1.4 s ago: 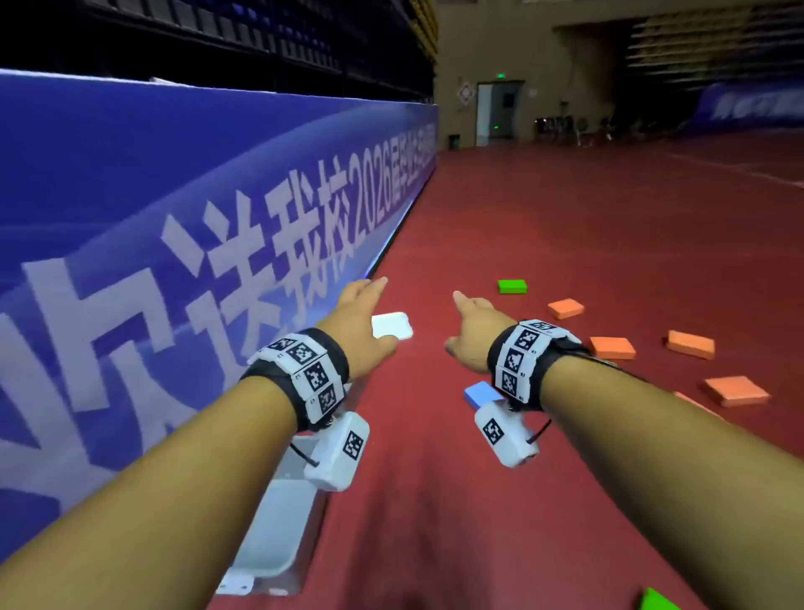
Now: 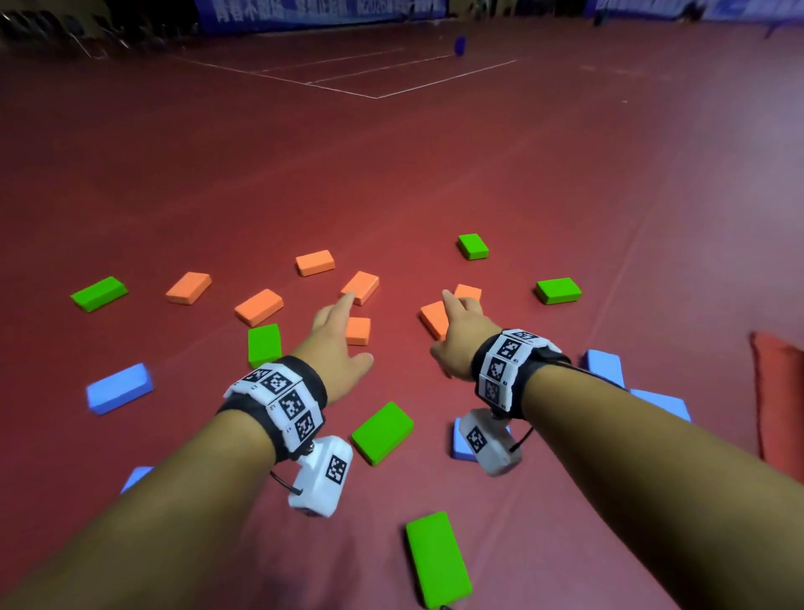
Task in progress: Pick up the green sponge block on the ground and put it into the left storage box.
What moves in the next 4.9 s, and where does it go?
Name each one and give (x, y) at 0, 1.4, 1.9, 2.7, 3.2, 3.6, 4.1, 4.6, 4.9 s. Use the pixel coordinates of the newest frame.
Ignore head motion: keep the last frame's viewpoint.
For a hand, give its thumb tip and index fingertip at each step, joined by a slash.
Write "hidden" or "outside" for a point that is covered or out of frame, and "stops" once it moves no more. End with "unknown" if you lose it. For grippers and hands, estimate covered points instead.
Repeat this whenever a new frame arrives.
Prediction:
green sponge block: (437, 558) (432, 583) (458, 463) (466, 475) (463, 400) (438, 298) (248, 232) outside outside
blue sponge block: (466, 440) (466, 440) (466, 440) hidden hidden (416, 322) (241, 277) outside outside
left hand: (367, 354)/(349, 292) (418, 533)/(416, 524) (438, 429)/(432, 427) (462, 428)/(453, 436) (452, 349)/(449, 358) (408, 254)/(398, 273) (177, 197)/(181, 216) outside unknown
right hand: (434, 343)/(448, 291) (437, 573)/(441, 584) (473, 429)/(493, 434) (496, 424)/(496, 430) (497, 354)/(497, 363) (462, 260)/(467, 271) (269, 188)/(284, 206) outside unknown

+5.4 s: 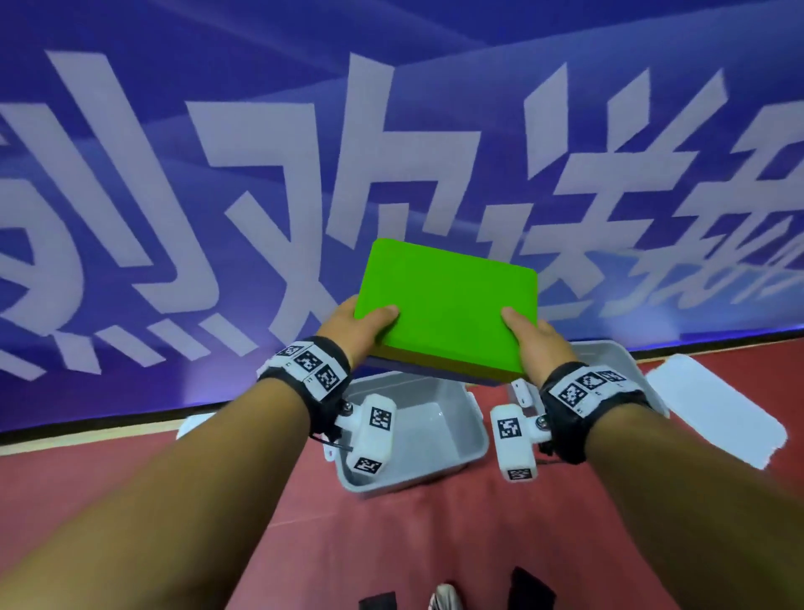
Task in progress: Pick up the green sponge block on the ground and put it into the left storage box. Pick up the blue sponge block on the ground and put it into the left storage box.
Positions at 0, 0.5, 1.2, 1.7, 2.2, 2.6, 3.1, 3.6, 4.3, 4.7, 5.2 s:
green sponge block: (447, 308) (390, 435) stops
blue sponge block: (427, 374) (386, 449) (386, 449) hidden hidden hidden hidden hidden hidden hidden hidden
left hand: (406, 303)/(388, 305) (401, 301)/(367, 287) (477, 302)/(460, 271) unknown
right hand: (501, 310)/(506, 320) (441, 305)/(451, 299) (500, 342)/(530, 324) outside unknown

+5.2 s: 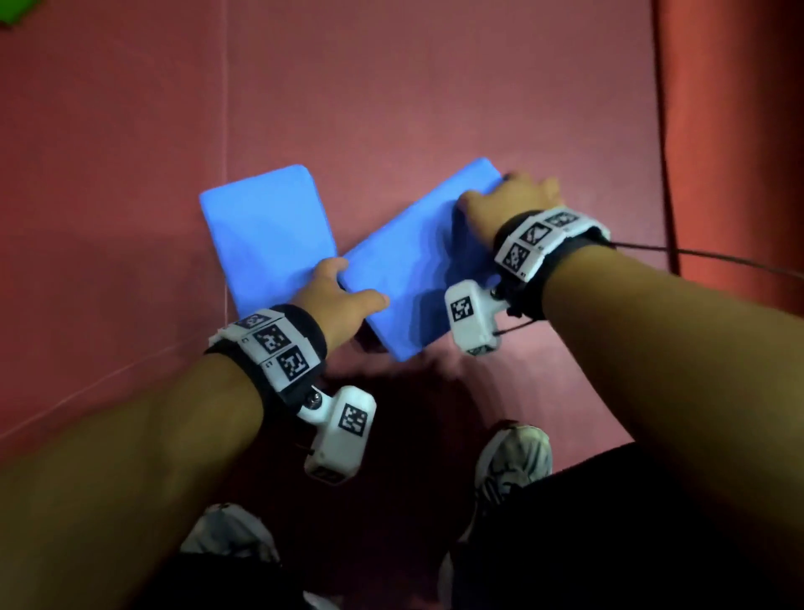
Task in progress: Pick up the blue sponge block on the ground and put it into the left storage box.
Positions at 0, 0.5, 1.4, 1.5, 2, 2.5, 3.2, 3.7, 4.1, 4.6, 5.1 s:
blue sponge block: (425, 258) (257, 280) (281, 241) (270, 237) (280, 245) outside hidden hidden hidden hidden hidden
blue sponge block: (269, 239) (269, 239) (269, 239) (269, 239) (340, 311) (161, 318) hidden hidden hidden hidden hidden
left hand: (394, 294)/(351, 261) (214, 314)/(197, 320) (248, 308)/(264, 319) (257, 309)/(279, 328) (245, 307)/(283, 320) outside unknown
right hand: (475, 197)/(503, 197) (282, 220)/(310, 209) (316, 184)/(346, 208) (296, 184)/(326, 178) (340, 183)/(370, 199) outside unknown

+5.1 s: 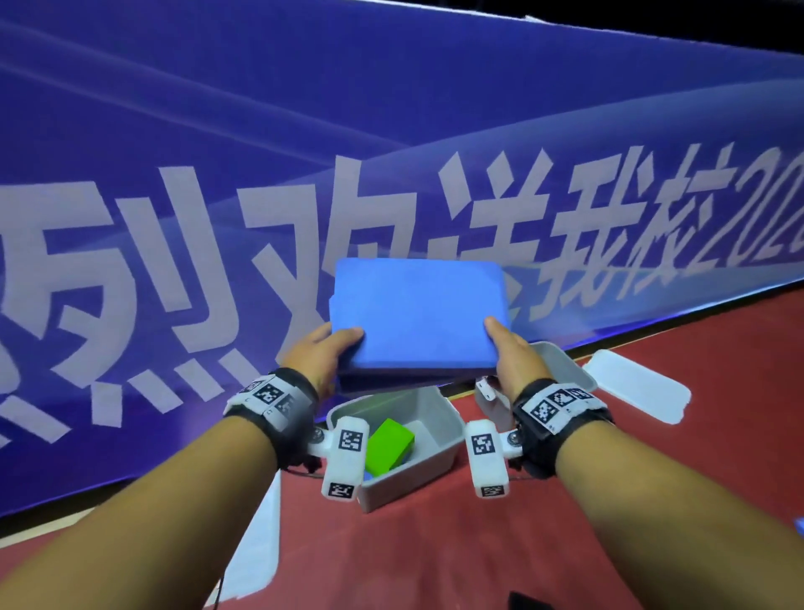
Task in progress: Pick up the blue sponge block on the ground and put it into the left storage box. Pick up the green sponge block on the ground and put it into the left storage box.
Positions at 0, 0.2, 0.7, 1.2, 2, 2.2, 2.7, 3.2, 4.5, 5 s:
blue sponge block: (420, 314) (399, 288) (394, 292) (394, 292) hidden hidden hidden hidden hidden hidden
blue sponge block: (408, 380) (401, 335) (399, 333) (399, 333) hidden hidden hidden hidden hidden hidden
left hand: (358, 333)/(361, 331) (371, 285)/(343, 288) (392, 311)/(376, 301) (409, 295)/(398, 283) (603, 337)/(605, 304) outside unknown
right hand: (483, 318)/(481, 330) (437, 294)/(465, 290) (427, 331)/(434, 319) (422, 314)/(434, 301) (641, 374)/(641, 339) outside unknown

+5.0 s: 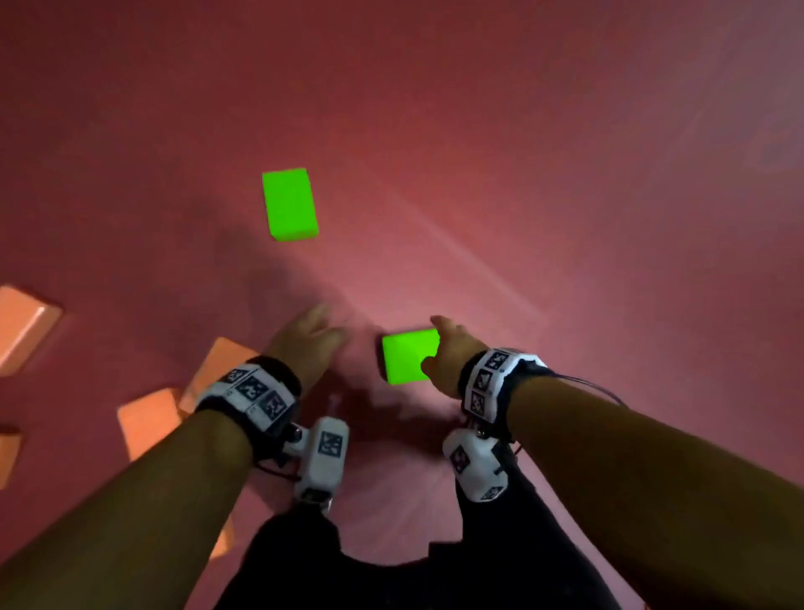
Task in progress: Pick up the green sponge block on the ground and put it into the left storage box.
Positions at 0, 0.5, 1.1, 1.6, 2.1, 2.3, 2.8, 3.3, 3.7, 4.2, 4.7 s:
green sponge block: (411, 356) (419, 352) (334, 273) (274, 203) (280, 207) (258, 225) (133, 334) (194, 383) (197, 385) (200, 385) (113, 338)
green sponge block: (290, 204) (290, 204) (290, 204) (301, 209) (311, 214) (280, 243) (179, 336) (228, 386) (226, 391) (229, 393) (165, 353)
orange sponge block: (216, 370) (216, 370) (216, 370) (216, 370) (216, 370) (216, 370) (216, 370) (216, 370) (216, 370) (256, 365) (185, 320)
left hand: (356, 327)/(328, 301) (388, 360)/(363, 358) (314, 275)/(309, 286) (283, 222)/(271, 227) (275, 222)/(271, 235) (235, 233)/(242, 242) (116, 349)/(117, 374) (158, 419)/(173, 419) (158, 431)/(184, 428) (170, 420)/(187, 409) (82, 396)/(111, 372)
right hand: (426, 358)/(435, 315) (435, 351)/(451, 340) (344, 245)/(360, 228) (259, 165)/(271, 146) (261, 174)/(274, 169) (242, 189)/(260, 192) (126, 294)/(144, 300) (178, 346)/(186, 354) (182, 341)/(200, 350) (189, 336)/(207, 346) (111, 285)/(134, 299)

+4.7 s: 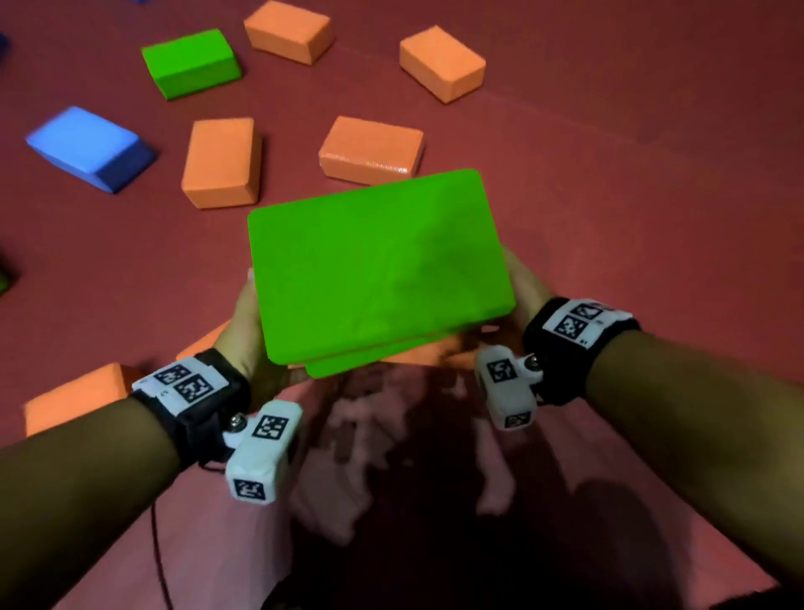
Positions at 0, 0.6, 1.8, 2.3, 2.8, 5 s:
green sponge block: (381, 267) hidden hidden hidden hidden outside
green sponge block: (371, 357) hidden hidden hidden hidden outside
orange sponge block: (433, 353) hidden hidden hidden hidden outside

